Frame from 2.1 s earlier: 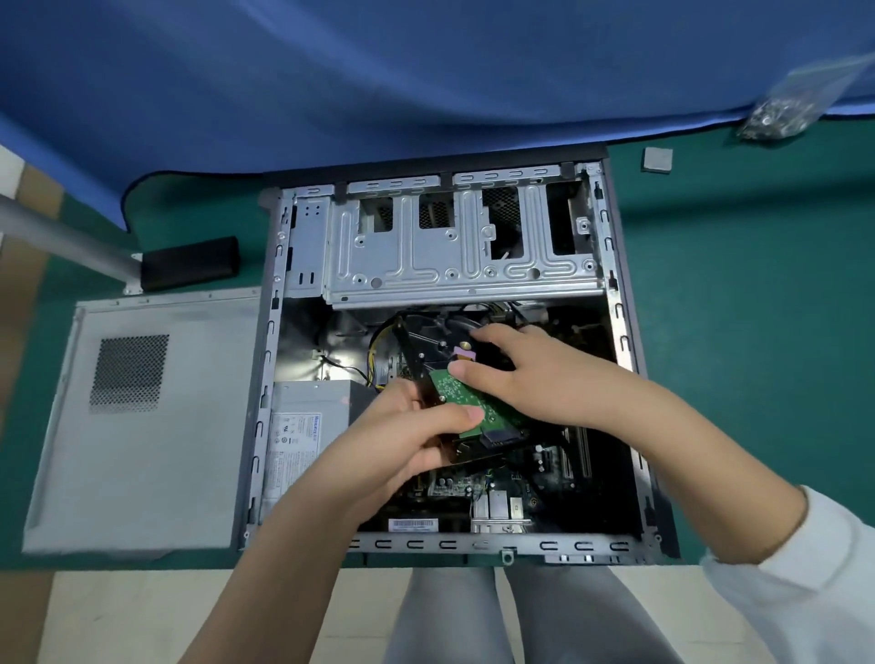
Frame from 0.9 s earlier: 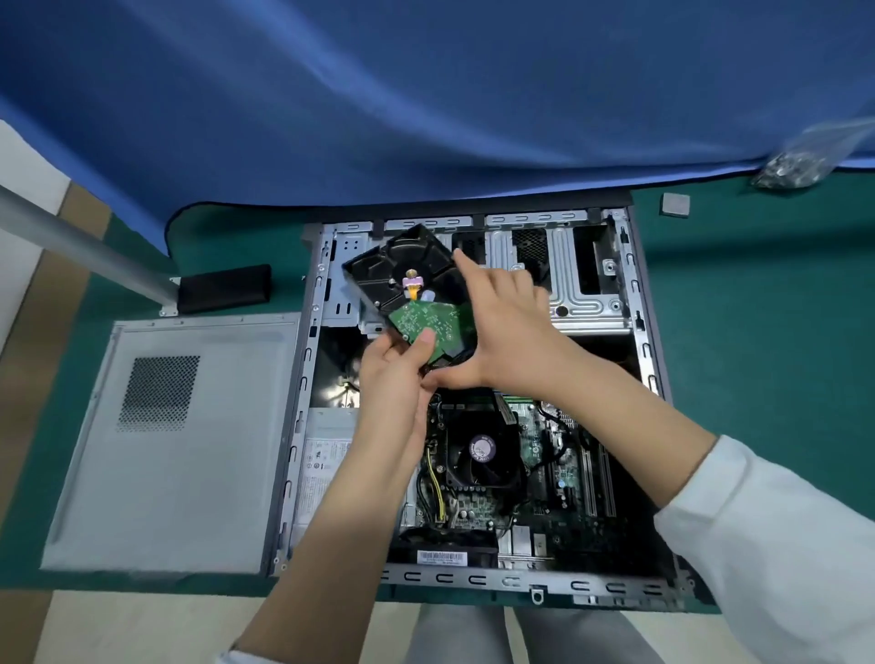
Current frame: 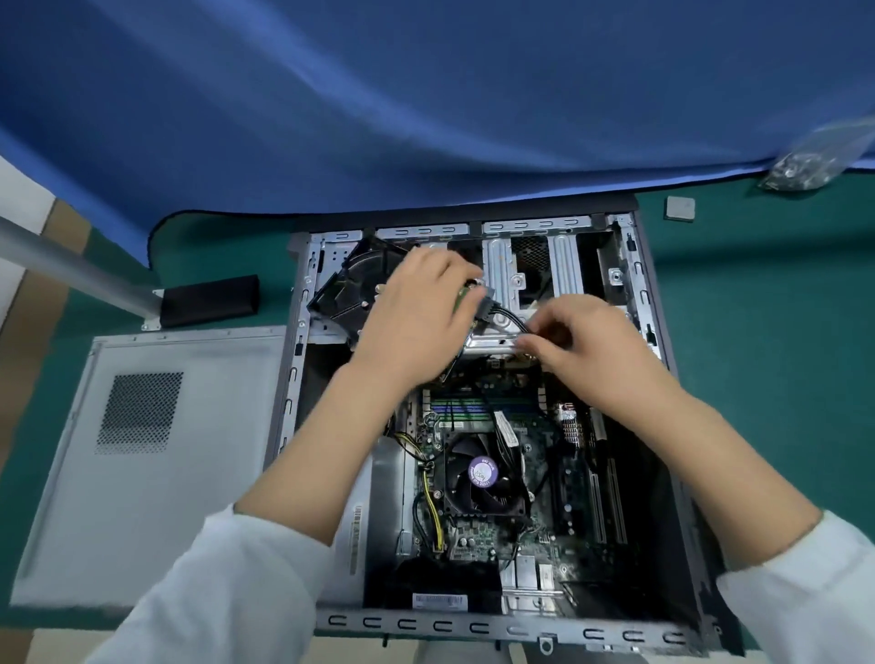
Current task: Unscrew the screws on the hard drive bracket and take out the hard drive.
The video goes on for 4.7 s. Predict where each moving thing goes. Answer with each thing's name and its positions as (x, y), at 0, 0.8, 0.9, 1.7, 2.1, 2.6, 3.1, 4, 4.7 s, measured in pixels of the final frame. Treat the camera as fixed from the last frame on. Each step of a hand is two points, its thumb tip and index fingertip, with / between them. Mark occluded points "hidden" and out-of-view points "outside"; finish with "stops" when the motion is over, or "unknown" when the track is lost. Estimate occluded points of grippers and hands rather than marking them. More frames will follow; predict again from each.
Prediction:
black power cable with flat connector: (495, 312) (496, 294) stops
left hand: (479, 283)/(476, 268) (476, 243)/(460, 262) stops
right hand: (509, 340)/(525, 333) (502, 290)/(505, 308) (506, 285)/(506, 303) (493, 304)/(499, 281) (494, 302)/(502, 288) (492, 291)/(501, 300) (495, 290)/(491, 318) (494, 285)/(501, 308) (494, 283)/(505, 301)

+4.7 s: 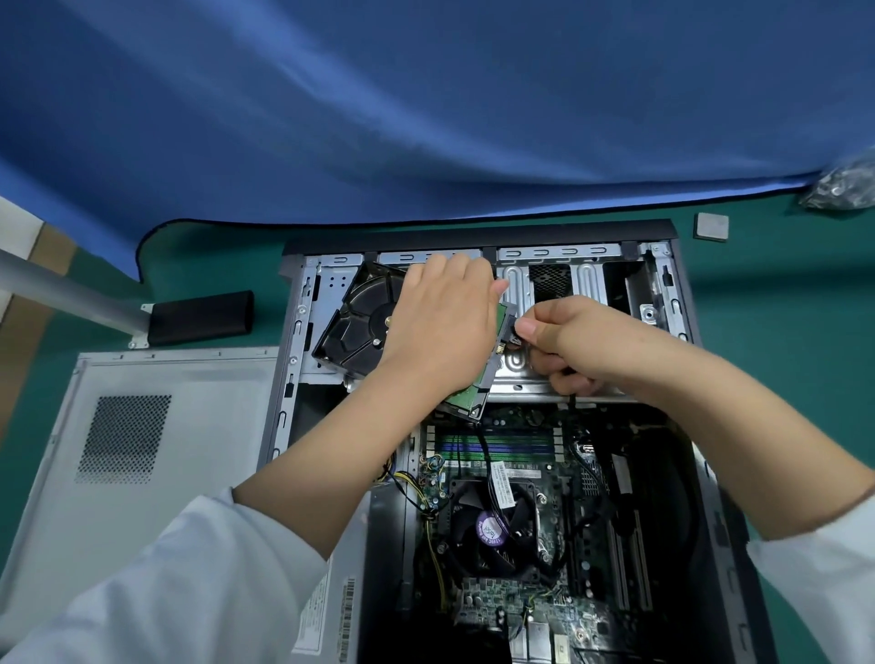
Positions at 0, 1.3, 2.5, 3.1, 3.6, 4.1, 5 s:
right hand: (511, 320)/(524, 342) (548, 360)/(523, 329) (514, 325)/(510, 361) (511, 320)/(523, 344) stops

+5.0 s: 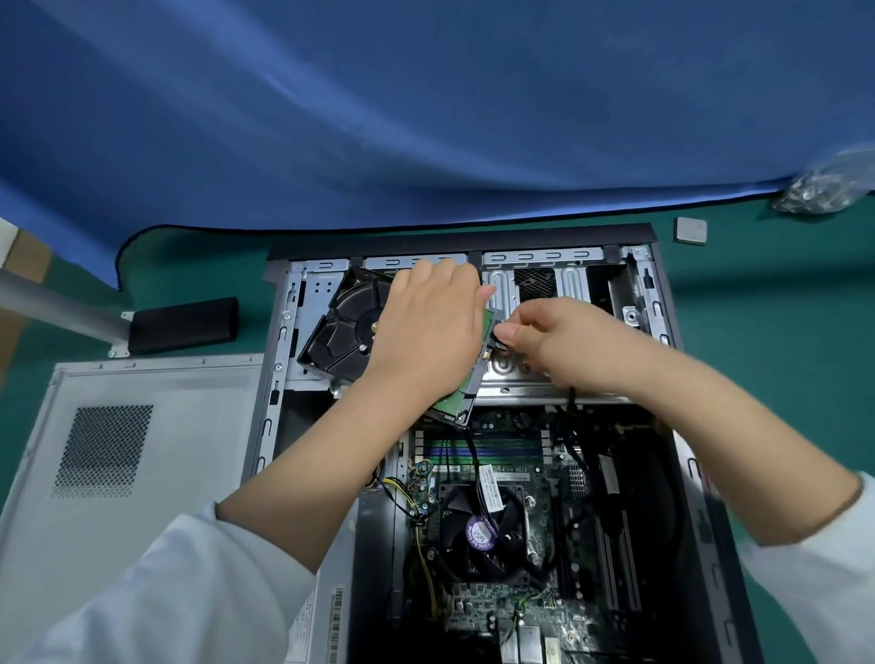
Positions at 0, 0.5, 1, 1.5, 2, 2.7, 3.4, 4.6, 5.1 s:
right hand: (490, 323)/(508, 351) (503, 344)/(516, 339) (511, 353)/(519, 346) (495, 342)/(505, 341) (499, 327)/(510, 353) stops

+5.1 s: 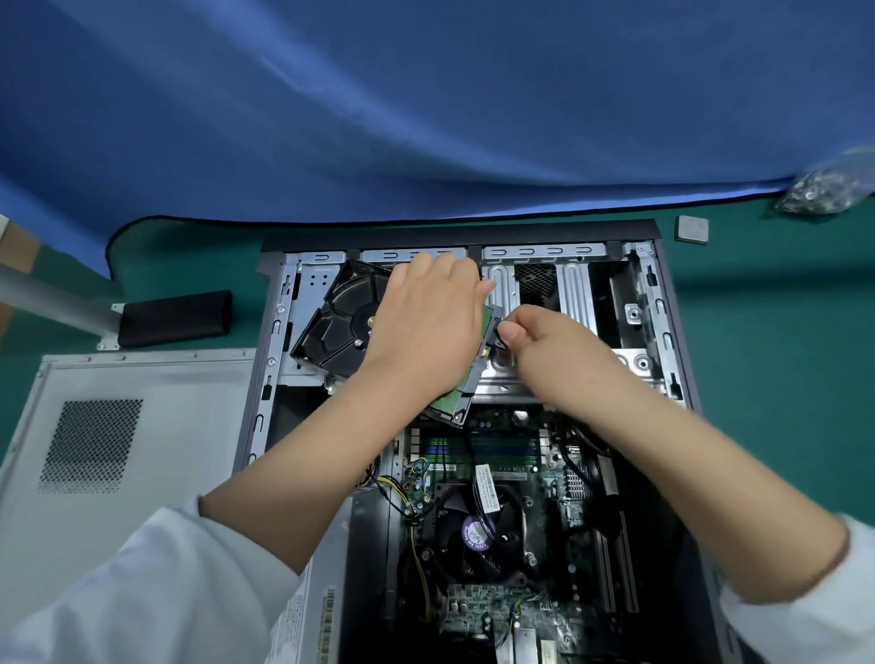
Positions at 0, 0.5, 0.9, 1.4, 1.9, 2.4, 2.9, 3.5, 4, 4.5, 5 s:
black hard drive with green circuit board: (387, 341) (390, 341) (390, 341) (391, 341) (393, 341) (400, 352) (398, 335) (358, 349) (90, 444) (115, 445) (83, 428)
black power cable with flat connector: (492, 333) (498, 330) (498, 331) (502, 334) (574, 352) (554, 380) (534, 409) stops
left hand: (479, 272)/(464, 291) (482, 272)/(464, 293) (482, 272)/(462, 291) (481, 273)/(462, 290) (483, 278)/(468, 295) (438, 278)/(394, 238) (485, 306)/(379, 305) (423, 325)/(365, 270) (149, 462)/(127, 393) (160, 468)/(157, 408) (135, 431)/(122, 391)
right hand: (498, 320)/(506, 352) (489, 337)/(510, 339) (497, 341)/(518, 335) (505, 347)/(519, 330) (551, 346)/(552, 326) (537, 327)/(531, 285) (538, 331)/(527, 295) (522, 325)/(513, 284) (289, 332)/(295, 279) stops

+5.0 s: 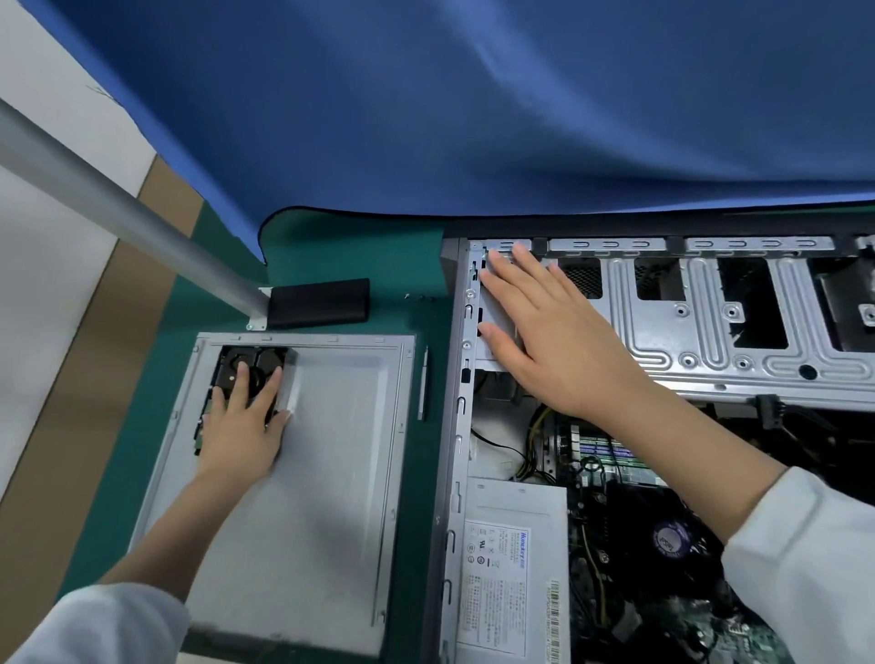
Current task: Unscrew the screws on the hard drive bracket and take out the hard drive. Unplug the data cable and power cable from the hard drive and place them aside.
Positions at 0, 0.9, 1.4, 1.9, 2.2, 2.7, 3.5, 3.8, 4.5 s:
black hard drive with green circuit board: (243, 401) (213, 395) stops
black power cable with flat connector: (768, 411) (768, 411) (768, 411) (768, 411) hidden hidden hidden (739, 458) (718, 420)
slim silver screwdriver: (422, 385) (422, 375) (424, 372) (478, 336) (664, 447) (845, 454) (859, 480) outside outside
left hand: (285, 408)/(272, 369) (412, 371)/(415, 369) (415, 380)/(421, 392) (467, 338)/(468, 343) (654, 424)/(640, 423) (580, 463)/(569, 490) (664, 479)/(633, 458) (703, 492)/(670, 482) (701, 478)/(692, 484)
right hand: (484, 318)/(483, 264) (482, 319)/(479, 264) (486, 320)/(483, 263) (547, 339)/(506, 274) (640, 422)/(627, 392) (774, 448)/(795, 431) (820, 489)/(827, 483) (834, 504)/(851, 511) (806, 460)/(866, 457)

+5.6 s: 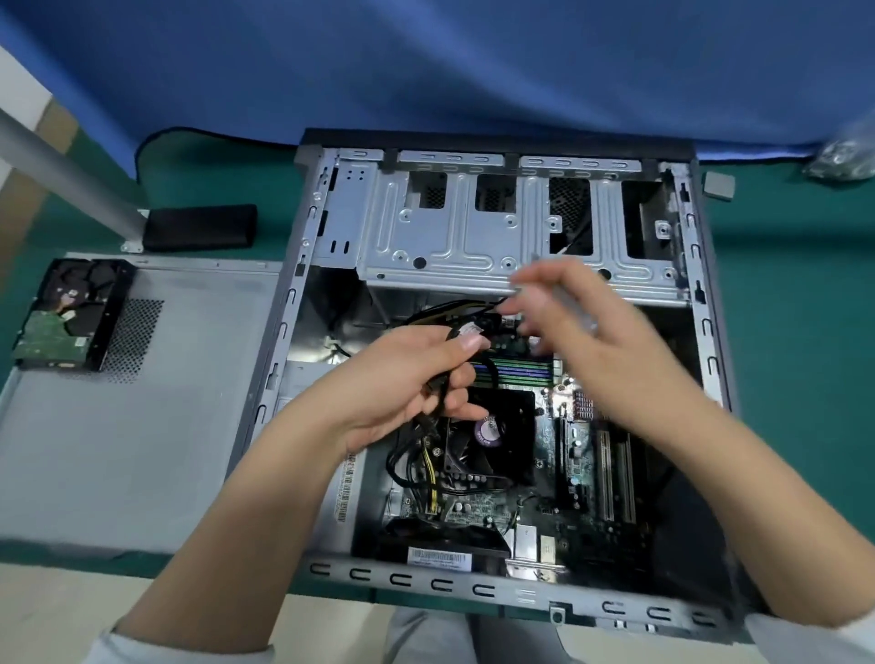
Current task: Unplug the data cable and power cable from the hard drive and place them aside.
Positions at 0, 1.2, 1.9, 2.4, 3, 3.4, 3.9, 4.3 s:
black data cable with white label: (468, 335) (494, 360) hidden hidden hidden (458, 388) hidden hidden
slim silver screwdriver: (571, 303) hidden (549, 348) (530, 337) (532, 343) hidden hidden hidden
left hand: (487, 339)/(498, 353) (493, 366)/(511, 367) (464, 329)/(466, 339) (471, 319)/(482, 306) (480, 313)/(480, 332) (498, 346)/(490, 361) (445, 379)/(437, 344) (444, 382)/(444, 353)
right hand: (515, 297)/(500, 283) (509, 336)/(498, 370) (530, 340)/(511, 331) (530, 332)/(521, 343) (531, 343)/(529, 337) (463, 405)/(459, 388) (526, 349)/(512, 335) (499, 322)/(500, 304)

